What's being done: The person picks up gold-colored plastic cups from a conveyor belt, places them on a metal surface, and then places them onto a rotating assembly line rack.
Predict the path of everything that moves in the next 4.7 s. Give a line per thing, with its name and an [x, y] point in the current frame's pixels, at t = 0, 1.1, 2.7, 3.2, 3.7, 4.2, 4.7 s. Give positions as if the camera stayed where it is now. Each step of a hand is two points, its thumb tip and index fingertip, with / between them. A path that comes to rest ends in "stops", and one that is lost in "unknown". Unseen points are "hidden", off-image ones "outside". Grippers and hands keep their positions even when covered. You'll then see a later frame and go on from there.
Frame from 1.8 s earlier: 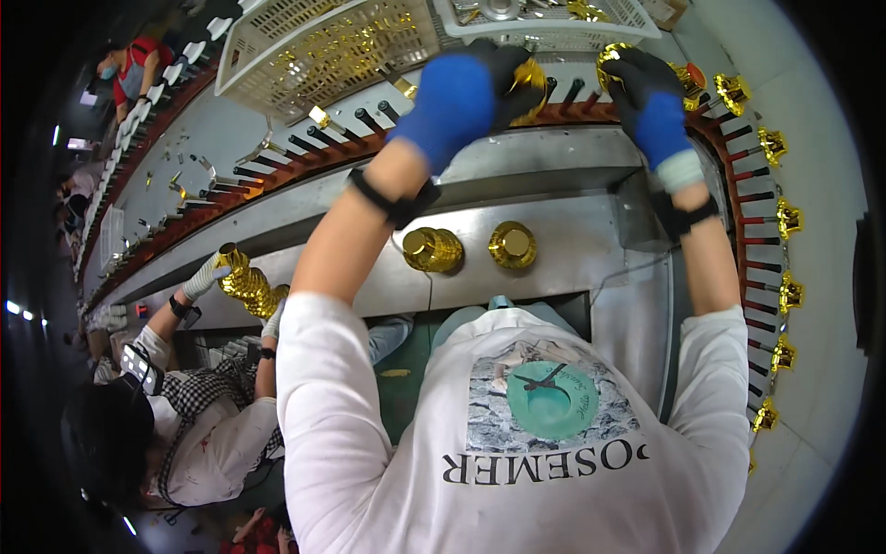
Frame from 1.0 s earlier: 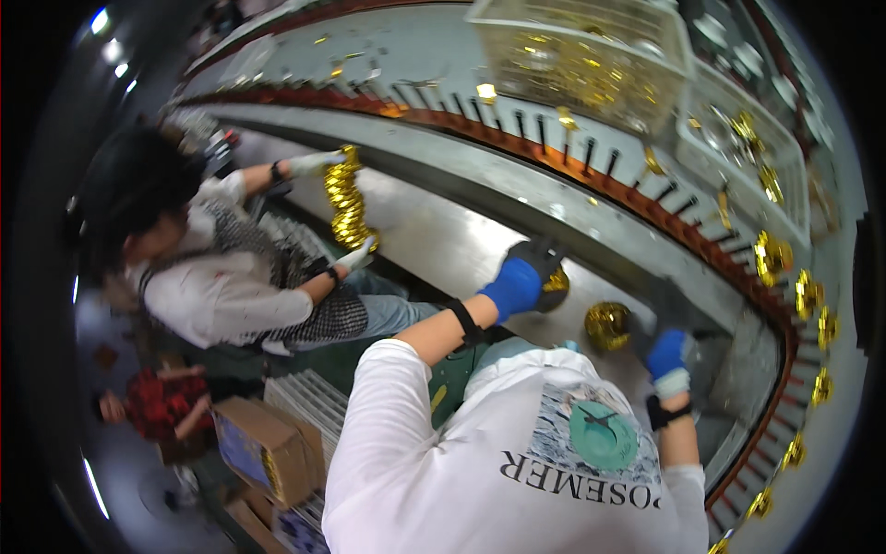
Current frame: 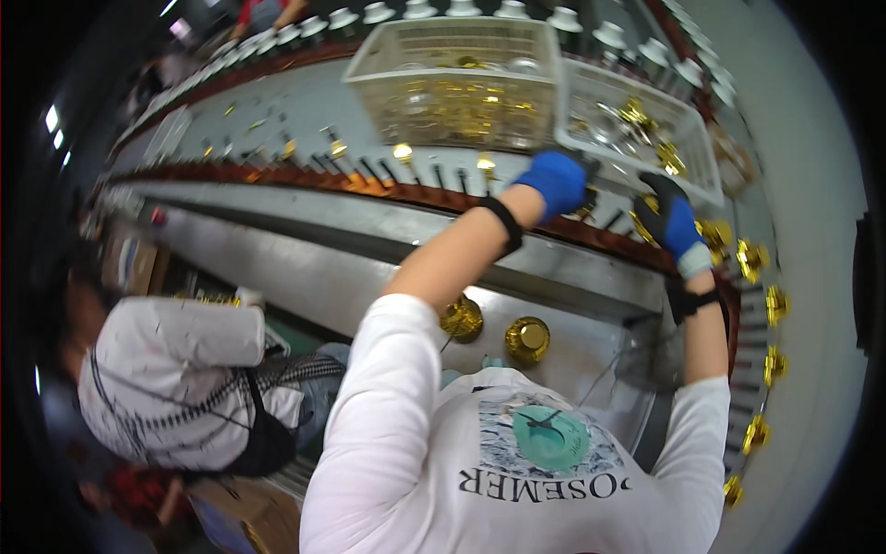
gold plastic cup: [581, 198] [396, 387] [258, 386] [234, 340] [214, 334] [216, 327] [218, 327]
gold plastic cup: [648, 219] [473, 371] [370, 305] [368, 297] [400, 285] hidden hidden
left hand: [590, 194]/[593, 165] [400, 385]/[379, 363] [263, 384]/[250, 378] [240, 337]/[230, 324] [220, 333]/[212, 322] [224, 324]/[216, 313] [227, 324]/[220, 312]
right hand: [640, 196]/[644, 173] [476, 370]/[472, 337] [376, 309]/[367, 292] [374, 296]/[373, 280] [400, 294]/[404, 278] unknown

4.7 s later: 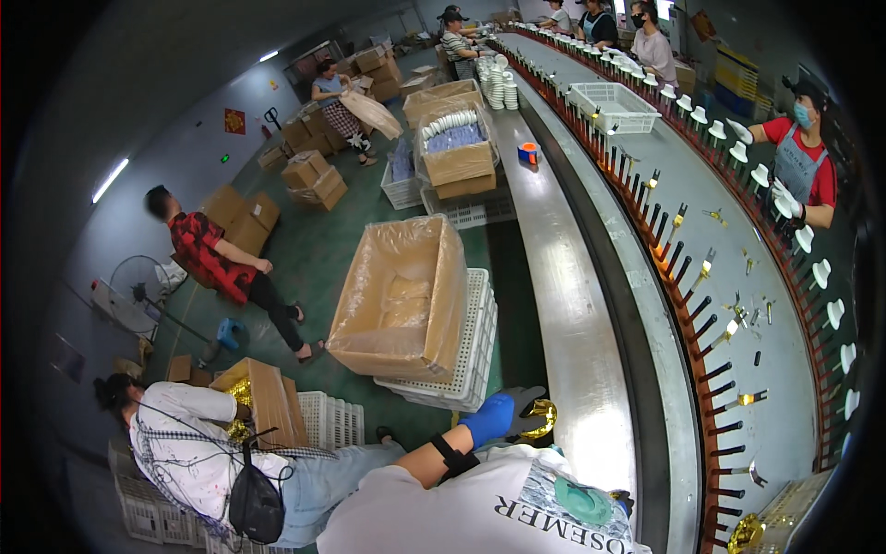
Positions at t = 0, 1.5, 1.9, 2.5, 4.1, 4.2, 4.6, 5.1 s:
gold plastic cup: [537, 417] [557, 409] [574, 417] [526, 463] [526, 463] [526, 463] hidden hidden
gold plastic cup: hidden [611, 491] [610, 498] [548, 548] [548, 548] [548, 548] hidden hidden
gold plastic cup: [746, 533] [746, 533] [746, 533] [746, 533] hidden outside outside outside
gold plastic cup: hidden [756, 462] [756, 462] [756, 462] hidden hidden outside outside
left hand: [543, 419]/[542, 386] [564, 407]/[564, 378] [579, 416]/[587, 393] [656, 375]/[674, 347] outside outside outside unknown

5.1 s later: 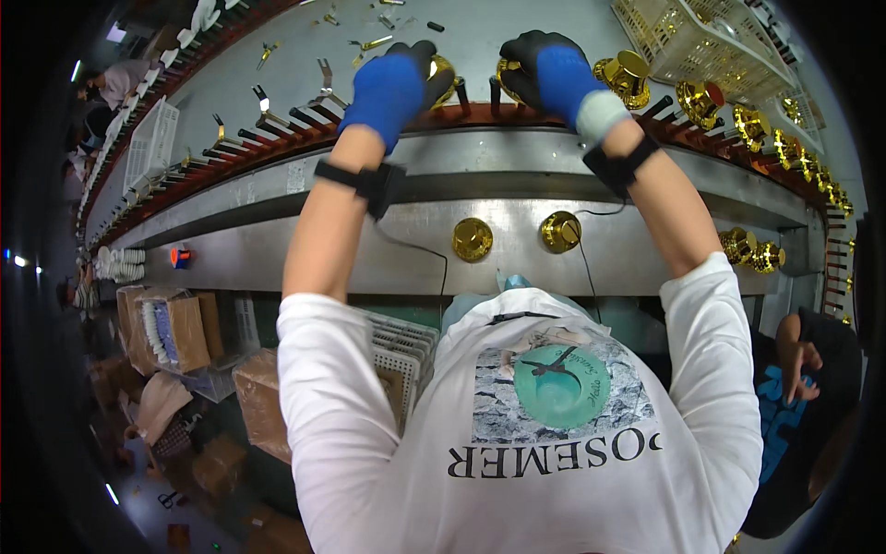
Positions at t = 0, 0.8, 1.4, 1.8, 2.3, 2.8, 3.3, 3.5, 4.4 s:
gold plastic cup: [436, 80] [573, 208] hidden hidden hidden hidden hidden hidden hidden
gold plastic cup: [515, 76] [659, 210] hidden hidden hidden hidden hidden hidden hidden
gold plastic cup: [623, 79] [623, 79] [436, 214] [436, 242] [325, 247] [325, 247] [325, 247] hidden hidden
gold plastic cup: [699, 102] [699, 102] [576, 193] [528, 234] [442, 234] [442, 234] [442, 234] hidden hidden
gold plastic cup: [750, 126] [750, 126] [750, 126] [750, 126] [417, 71] hidden hidden hidden hidden
gold plastic cup: [786, 147] [786, 147] [786, 147] [786, 147] [786, 147] [786, 147] [435, 90] [368, 220] [417, 252]
gold plastic cup: hidden [839, 159] [839, 159] [839, 159] [839, 159] [839, 159] [502, 81] [476, 210] [533, 244]
left hand: [451, 70]/[431, 42] [592, 106]/[574, 48] [438, 206]/[433, 172] [444, 236]/[430, 205] [380, 212]/[362, 178] [396, 84]/[372, 31] [397, 107]/[382, 81] [367, 215]/[358, 190] [582, 86]/[568, 47]
right hand: [516, 66]/[517, 44] [662, 119]/[673, 78] [563, 195]/[571, 155] [528, 231]/[528, 202] [380, 75]/[373, 55] outside [472, 88]/[461, 51] [467, 215]/[457, 176] [623, 67]/[620, 45]

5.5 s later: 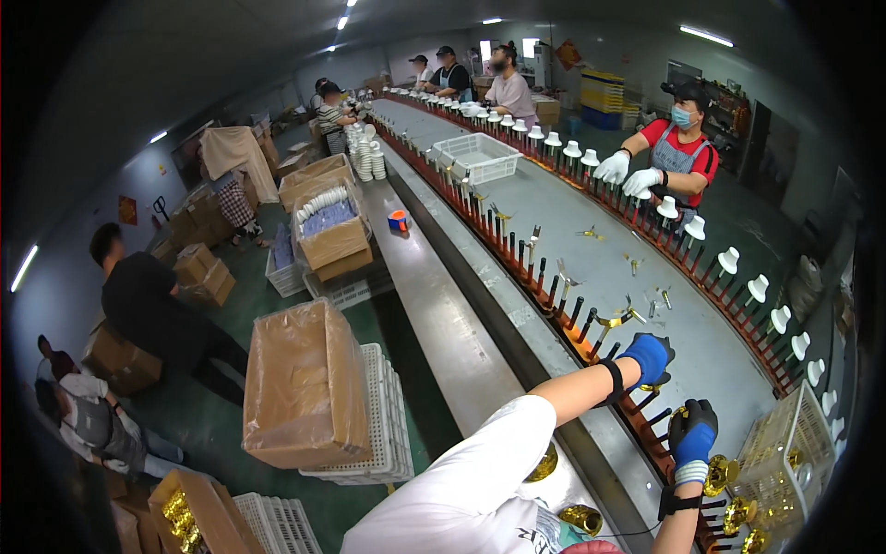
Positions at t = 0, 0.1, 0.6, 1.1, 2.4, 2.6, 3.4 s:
gold plastic cup: [651, 377] [649, 381] [619, 345] [545, 418] [521, 492] stops
gold plastic cup: [681, 418] [679, 422] [644, 393] [625, 484] outside stops
gold plastic cup: [718, 475] [718, 475] [718, 475] [718, 475] [629, 393] [564, 450] [626, 526]
gold plastic cup: [739, 512] [739, 512] [739, 512] [739, 512] [662, 434] [609, 509] hidden
left hand: [662, 377]/[660, 360] [660, 375]/[660, 356] [626, 344]/[621, 330] [552, 423]/[559, 401] [621, 396]/[628, 376] [557, 452]/[567, 439] [595, 514]/[614, 494]
right hand: [682, 415]/[687, 407] [678, 412]/[684, 404] [642, 389]/[650, 376] [622, 487]/[647, 460] [648, 448]/[666, 428] [594, 517]/[613, 499] outside/[647, 546]

